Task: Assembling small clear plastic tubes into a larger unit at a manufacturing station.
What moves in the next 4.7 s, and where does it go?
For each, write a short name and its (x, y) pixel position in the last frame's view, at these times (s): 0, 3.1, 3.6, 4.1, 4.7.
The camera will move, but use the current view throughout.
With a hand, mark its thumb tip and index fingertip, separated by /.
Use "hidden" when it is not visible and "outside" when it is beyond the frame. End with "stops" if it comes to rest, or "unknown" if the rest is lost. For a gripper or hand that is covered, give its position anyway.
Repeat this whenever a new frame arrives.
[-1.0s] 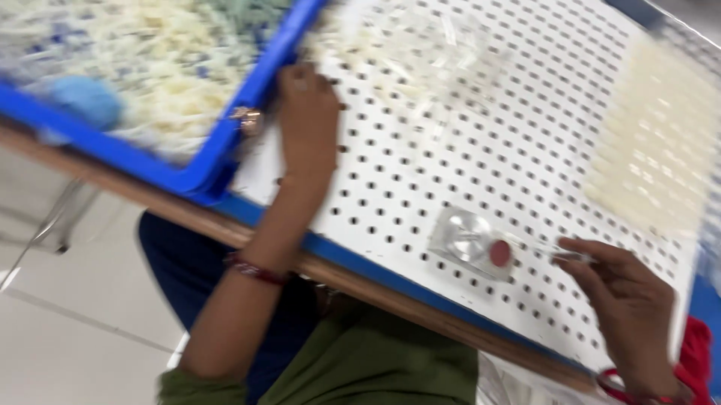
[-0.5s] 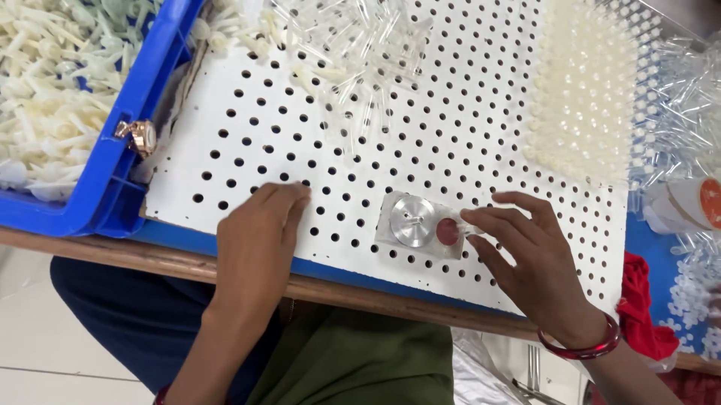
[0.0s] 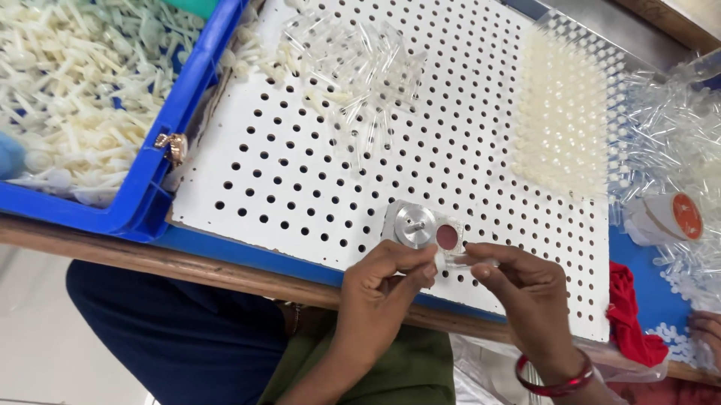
left hand: (428, 273)/(432, 253) outside unknown

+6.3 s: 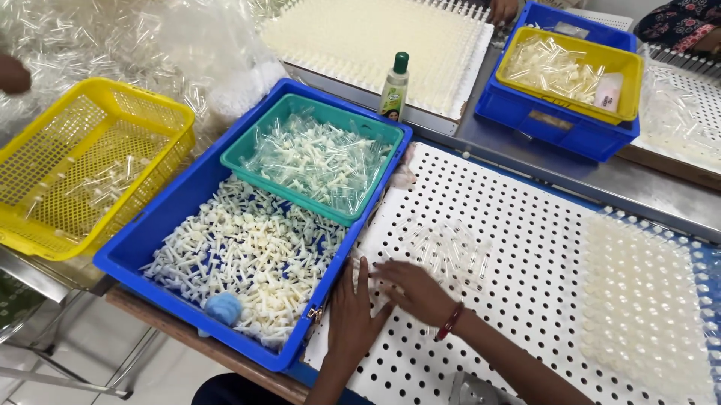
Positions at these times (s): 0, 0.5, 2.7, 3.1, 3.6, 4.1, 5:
clear plastic tube: hidden hidden hidden hidden hidden (573, 375) (522, 399)
left hand: (391, 305)/(359, 258) (388, 306)/(357, 259) outside (398, 320)/(398, 298) (397, 328)/(406, 308) (393, 375)/(401, 359) outside/(414, 388)
right hand: (381, 288)/(374, 274) (358, 243)/(363, 234) (445, 297)/(438, 286) (395, 216)/(396, 191) (550, 348)/(556, 327) (559, 380)/(558, 352) outside/(527, 390)

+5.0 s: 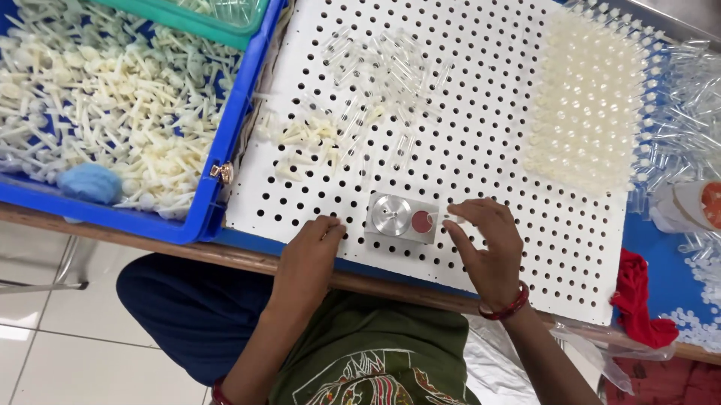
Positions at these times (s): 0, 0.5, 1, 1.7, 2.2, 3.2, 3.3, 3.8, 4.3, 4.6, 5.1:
clear plastic tube: (451, 217) (425, 220) (426, 240) (619, 198) hidden hidden hidden hidden hidden hidden hidden
cream plastic applicator plug: hidden (355, 240) (405, 240) (606, 197) hidden hidden hidden hidden hidden hidden hidden
clear plastic tube: hidden hidden hidden hidden hidden (431, 230) (428, 228) (427, 254) (554, 188) (557, 189) hidden
cream plastic applicator plug: hidden hidden hidden hidden hidden (347, 235) (359, 242) (407, 253) (546, 186) (549, 189) hidden
left hand: (328, 251)/(341, 227) (352, 255)/(358, 241) (396, 251)/(399, 237) (340, 199)/(342, 170) (313, 210)/(325, 180) (344, 242)/(340, 235) (353, 250)/(352, 241) (399, 256)/(402, 244) (344, 208)/(346, 178) (327, 213)/(334, 182) (323, 230)/(331, 207)
right hand: (447, 224)/(456, 208) (424, 229)/(425, 209) (435, 247)/(436, 229) (615, 202)/(626, 195) (554, 162)/(563, 146) (440, 245)/(432, 225) (437, 248)/(427, 227) (440, 265)/(438, 249) (552, 191)/(561, 192) (553, 190)/(561, 192) (520, 172)/(531, 160)

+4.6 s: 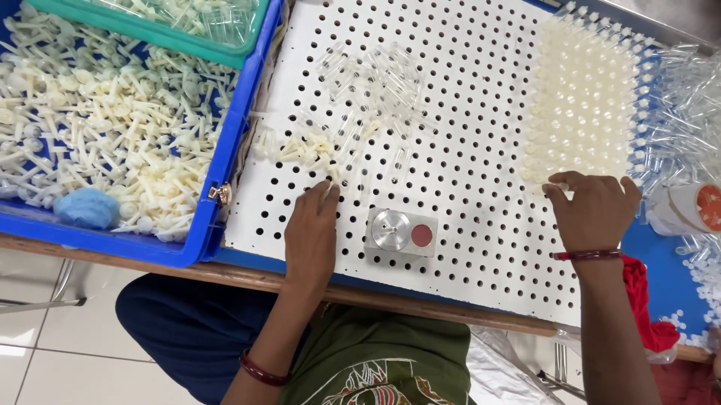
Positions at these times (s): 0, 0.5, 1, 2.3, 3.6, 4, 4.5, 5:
clear plastic tube: hidden hidden (452, 173) (409, 249) hidden hidden hidden hidden
clear plastic tube: hidden hidden hidden hidden (437, 206) (428, 231) (420, 260) (440, 254)
cream plastic applicator plug: hidden hidden hidden hidden hidden hidden (397, 266) (426, 260)
left hand: (325, 215)/(332, 183) (323, 232)/(330, 209) (316, 255)/(324, 231) (380, 258)/(383, 251) (303, 168)/(302, 158) (302, 263)/(307, 259) (387, 272)/(390, 257) (414, 279)/(420, 267)
right hand: (548, 188)/(556, 189) (516, 171)/(526, 158) (444, 181)/(450, 152) (412, 251)/(407, 244) (433, 210)/(433, 201) (434, 240)/(431, 219) (431, 265)/(426, 244) (451, 259)/(448, 255)

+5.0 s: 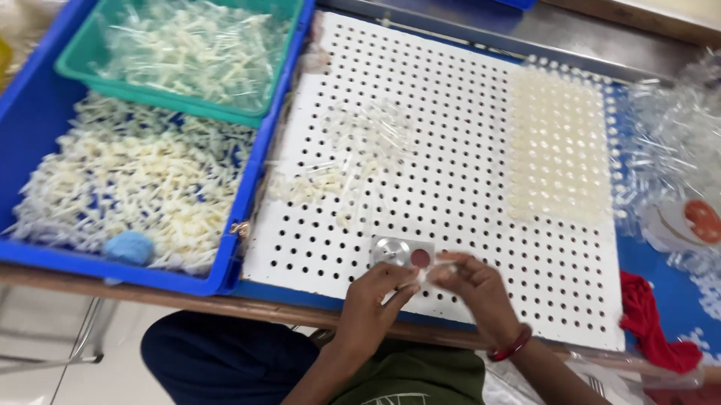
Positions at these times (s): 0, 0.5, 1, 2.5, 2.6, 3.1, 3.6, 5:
clear plastic tube: hidden hidden (399, 202) (425, 268) (449, 253) (599, 223) hidden hidden
cream plastic applicator plug: hidden hidden hidden (411, 270) (428, 256) (590, 223) hidden hidden
left hand: (409, 289)/(415, 278) (327, 243)/(341, 209) (331, 231)/(324, 221) (401, 280)/(405, 271) (417, 280)/(417, 255) (341, 210)/(335, 188) (329, 217)/(331, 206) (383, 282)/(383, 266)
right hand: (447, 274)/(444, 272) (539, 219)/(553, 205) (396, 209)/(400, 202) (435, 268)/(426, 259) (457, 259)/(444, 249) (586, 220)/(594, 214) (528, 212)/(534, 198) (437, 269)/(436, 253)

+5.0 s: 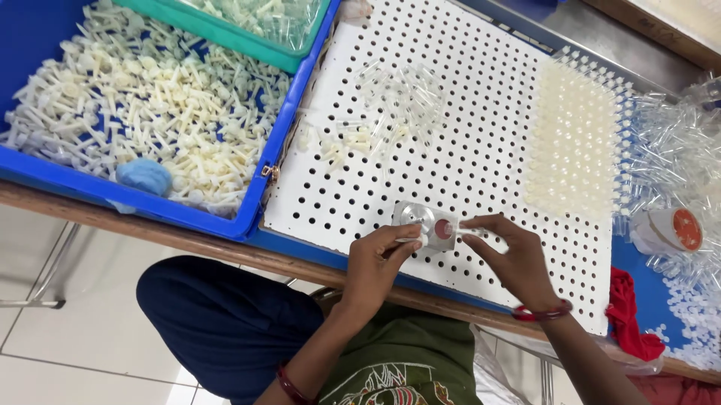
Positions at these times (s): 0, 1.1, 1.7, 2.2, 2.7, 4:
clear plastic tube: (462, 231) (562, 224) (606, 216) hidden hidden hidden
cream plastic applicator plug: (421, 236) (547, 222) (598, 215) hidden hidden hidden
clear plastic tube: hidden hidden hidden hidden (489, 227) (479, 247)
cream plastic applicator plug: hidden hidden hidden hidden (382, 193) (473, 245)
left hand: (417, 245)/(417, 230) (435, 205)/(435, 190) (366, 173)/(367, 158) (360, 171)/(363, 156) (381, 214)/(385, 198) (456, 254)/(464, 243)
right hand: (468, 240)/(467, 225) (555, 236)/(558, 217) (599, 218)/(605, 216) (428, 148)/(437, 145) (485, 239)/(489, 217) (488, 249)/(480, 240)

